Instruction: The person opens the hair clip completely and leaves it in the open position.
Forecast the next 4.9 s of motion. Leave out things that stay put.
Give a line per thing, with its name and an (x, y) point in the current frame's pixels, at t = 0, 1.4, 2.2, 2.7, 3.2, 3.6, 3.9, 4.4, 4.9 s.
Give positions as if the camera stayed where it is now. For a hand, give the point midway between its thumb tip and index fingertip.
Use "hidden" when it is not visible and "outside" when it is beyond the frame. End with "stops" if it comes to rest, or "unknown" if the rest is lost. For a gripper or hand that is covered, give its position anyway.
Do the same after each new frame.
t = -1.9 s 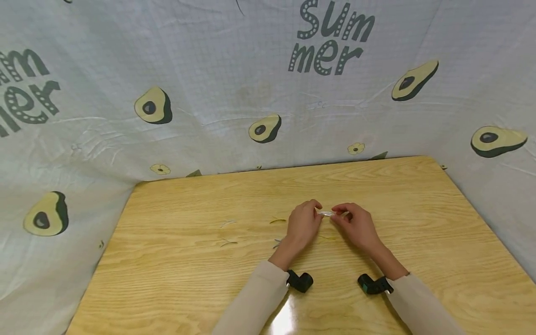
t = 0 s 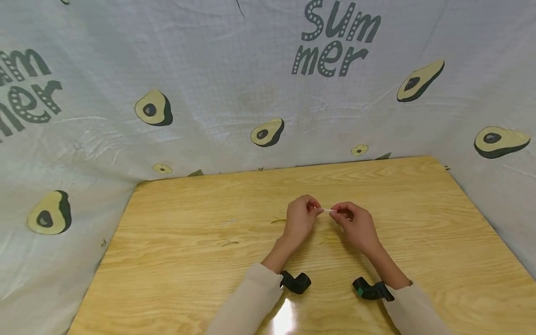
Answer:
white hair clip: (327, 210) (292, 248) (283, 258) stops
left hand: (317, 209) (282, 250) (273, 261) (274, 262) (273, 264) stops
right hand: (328, 211) (293, 248) (284, 258) stops

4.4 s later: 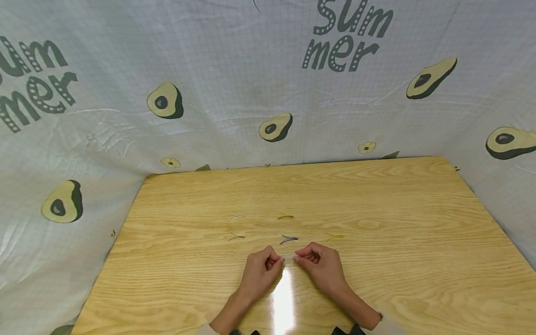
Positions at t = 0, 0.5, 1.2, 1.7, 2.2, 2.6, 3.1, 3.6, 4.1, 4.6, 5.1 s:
white hair clip: (289, 257) (289, 256) (289, 257) (290, 256) (290, 257) (289, 255) (292, 249) (303, 237) (313, 222) (322, 213) (324, 212)
left hand: (279, 263) (278, 263) (278, 262) (279, 262) (279, 264) (279, 259) (283, 250) (294, 237) (302, 223) (311, 214) (314, 213)
right hand: (291, 257) (291, 257) (291, 256) (292, 256) (292, 256) (291, 255) (294, 250) (306, 238) (316, 223) (325, 213) (328, 212)

